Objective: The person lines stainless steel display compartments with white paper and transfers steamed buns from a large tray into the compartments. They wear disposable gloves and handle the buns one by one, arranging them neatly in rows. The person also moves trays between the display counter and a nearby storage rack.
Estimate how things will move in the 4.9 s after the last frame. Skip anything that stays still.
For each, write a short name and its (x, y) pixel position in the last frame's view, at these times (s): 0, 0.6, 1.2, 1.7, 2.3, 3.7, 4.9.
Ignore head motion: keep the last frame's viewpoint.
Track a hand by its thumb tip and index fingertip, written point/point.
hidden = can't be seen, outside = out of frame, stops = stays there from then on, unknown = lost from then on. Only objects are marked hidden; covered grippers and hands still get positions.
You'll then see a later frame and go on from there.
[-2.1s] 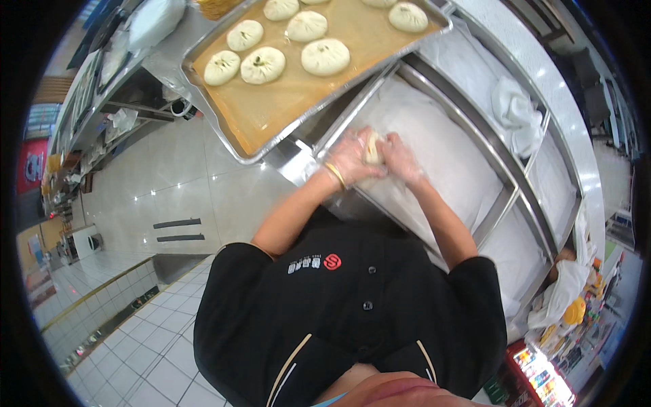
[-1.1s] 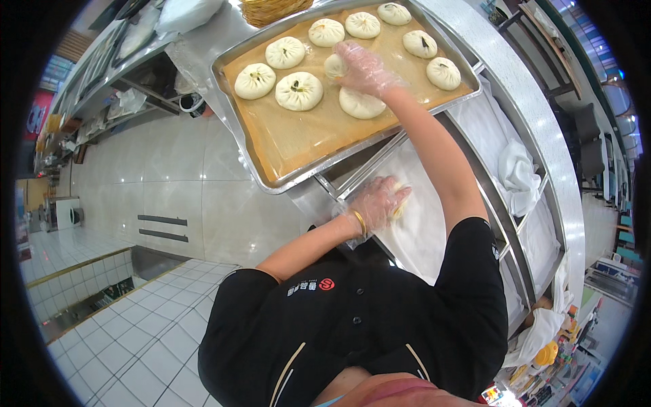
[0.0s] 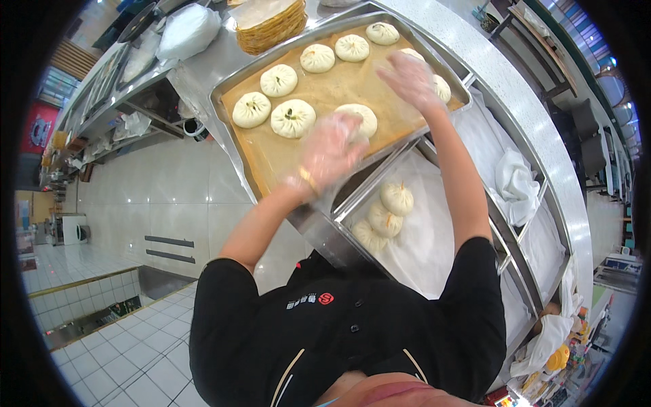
steamed bun with orange garnish: (352, 48) (361, 31) (406, 170) (402, 177) (402, 177) (396, 172) (408, 231)
steamed bun with orange garnish: (317, 58) (317, 58) (317, 58) (309, 57) (283, 47) hidden (396, 252)
left hand: (366, 144)/(360, 122) (354, 105)/(347, 83) (346, 95)/(339, 83) (325, 61)/(304, 46) (277, 27)/(285, 31) (402, 270)/(409, 248) (311, 132)/(294, 97)
right hand: (379, 70)/(390, 58) (359, 27)/(353, 19) (398, 173)/(401, 160) (409, 195)/(415, 184) (428, 222)/(427, 220) (389, 178)/(404, 161) (367, 162)/(372, 138)

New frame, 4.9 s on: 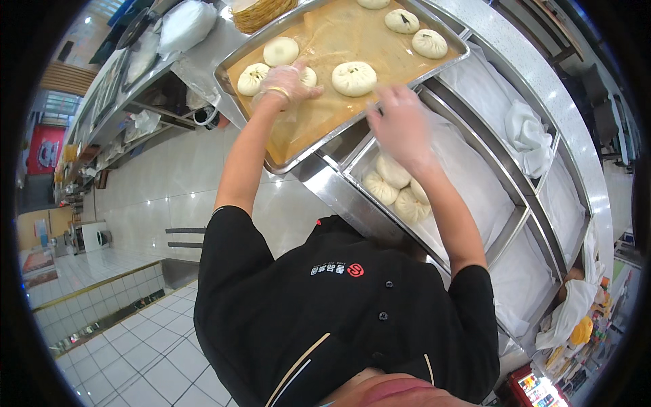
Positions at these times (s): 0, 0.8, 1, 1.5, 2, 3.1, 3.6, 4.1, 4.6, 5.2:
steamed bun with dark garnish: (429, 44) (429, 44) (421, 41) (436, 130) (436, 233) stops
steamed bun with dark garnish: (402, 21) (402, 21) (402, 21) hidden hidden (403, 21) (416, 12) (451, 221) (450, 215) (450, 215)
steamed bun with dark garnish: (373, 2) (373, 2) (373, 2) (373, 2) (373, 2) (373, 2) (373, 2) (373, 2) (373, 2) outside
left hand: (321, 92)/(303, 61) (315, 87)/(301, 65) (314, 90)/(299, 65) (312, 93)/(299, 63) (385, 140)/(386, 109) (408, 30)/(403, 9) outside/(423, 7) (442, 235)/(458, 215) (373, 135)/(367, 105) (346, 143)/(345, 129)
right hand: (376, 110)/(379, 87) (372, 51)/(385, 38) (408, 43)/(419, 31) (494, 20)/(474, 15) (442, 249)/(430, 221) (458, 227)/(463, 208) (479, 236)/(489, 222) (490, 211)/(496, 200) (384, 26)/(388, 9) outside

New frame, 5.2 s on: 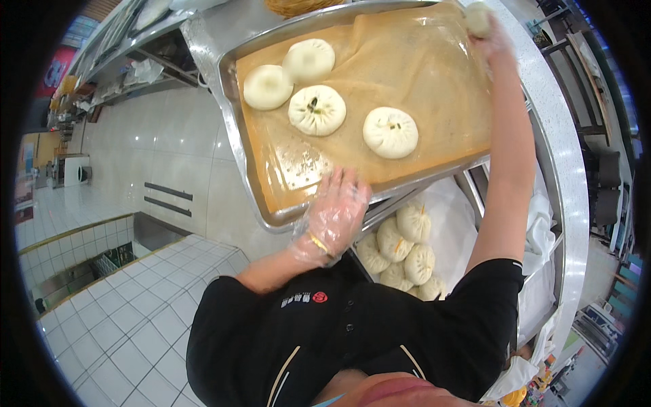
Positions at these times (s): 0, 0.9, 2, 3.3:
large metal tray with brown liner: (361, 107) (360, 95) (444, 85) (450, 82)
steamed bun with dark garnish: (478, 19) (445, 277) hidden (449, 279)
steamed bun with green garnish: (391, 132) (391, 132) (450, 110) (345, 182)
left hand: (355, 201)/(358, 183) (266, 148)/(235, 135) (346, 79)/(330, 64) (348, 37)/(336, 28)
right hand: (486, 15)/(482, 15) (451, 267)/(472, 253) (429, 115)/(455, 93) (339, 183)/(349, 175)

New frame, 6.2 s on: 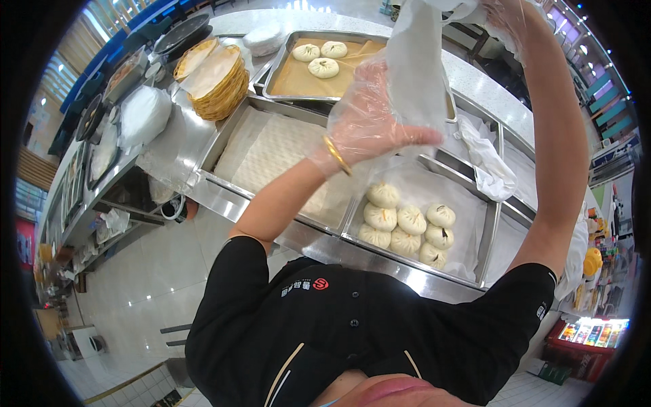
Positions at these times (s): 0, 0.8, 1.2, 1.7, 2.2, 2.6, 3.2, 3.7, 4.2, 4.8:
white liner sheet: (417, 66) (421, 62) (376, 100) (300, 176) (292, 176) (298, 167) (286, 164) stops
steamed bun with green garnish: hidden hidden hidden (385, 91) (385, 91) (385, 91) (384, 93) (359, 122) (342, 172) (318, 206)
left hand: (429, 122)/(392, 58) outside (266, 52)/(273, 58) (225, 153)/(224, 150) (228, 162)/(226, 157) (253, 146)/(248, 134) (313, 190)/(321, 169) (340, 238)/(334, 235) (341, 232)/(342, 228) (319, 180)/(316, 196)
right hand: outside (550, 40)/(541, 35) (435, 5)/(434, 10) (271, 108)/(274, 108) (272, 132)/(268, 121) (346, 172)/(352, 168) (374, 94)/(380, 83) (360, 113)/(352, 111) (336, 165)/(332, 162) (313, 211)/(320, 203)

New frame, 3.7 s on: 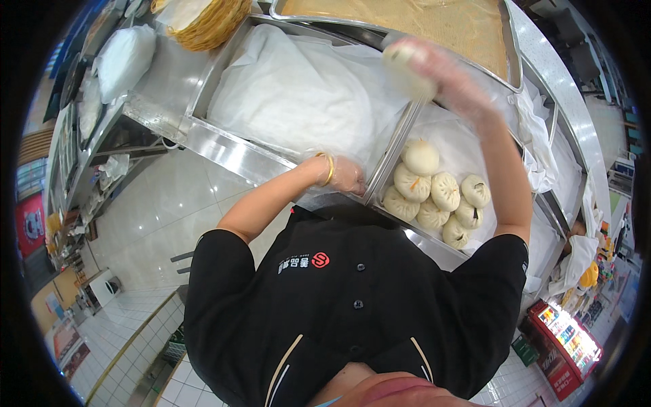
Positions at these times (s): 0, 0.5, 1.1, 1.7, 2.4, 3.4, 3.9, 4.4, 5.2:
steamed bun with green garnish: (409, 69) (376, 127) (341, 162) (351, 179) stops
steamed bun with green garnish: outside outside outside outside outside (358, 154) stops
steamed bun with green garnish: outside outside outside outside outside outside outside (382, 42) (368, 132)
left hand: (361, 195)/(354, 188) (363, 185)/(364, 178) (343, 124)/(337, 140) (363, 162)/(355, 160) (364, 147)/(359, 154) (348, 134)/(345, 144) (351, 139)/(350, 148) (342, 128)/(345, 136) (351, 133)/(358, 129)
right hand: (416, 60)/(400, 51) (369, 119)/(363, 110) (334, 170)/(342, 155) outside outside (336, 27)/(347, 20) outside (389, 27)/(381, 26) outside

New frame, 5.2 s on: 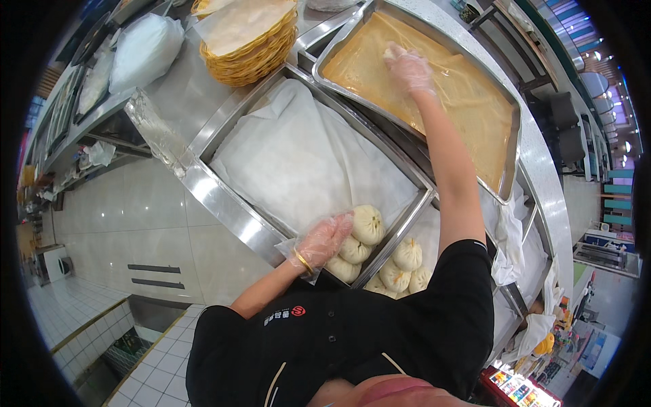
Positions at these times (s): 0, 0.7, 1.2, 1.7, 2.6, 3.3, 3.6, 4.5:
large metal tray with brown liner: (427, 92) (427, 92) (441, 105) (399, 96) (128, 324) (106, 361) (121, 386) outside
steamed bun with green garnish: (397, 58) (412, 153) (383, 208) (381, 208) hidden hidden hidden hidden
left hand: (352, 223)/(357, 216) (331, 102)/(318, 101) (353, 69)/(353, 76) (308, 121)/(304, 117) (139, 372)/(139, 352) (133, 363)/(133, 363) (146, 387)/(146, 387) outside
right hand: (390, 60)/(394, 46) (429, 144)/(417, 136) (391, 207)/(392, 193) (497, 179)/(497, 168) (172, 205)/(176, 202) (87, 310)/(89, 306) (94, 348)/(98, 346) (127, 406)/(130, 406)

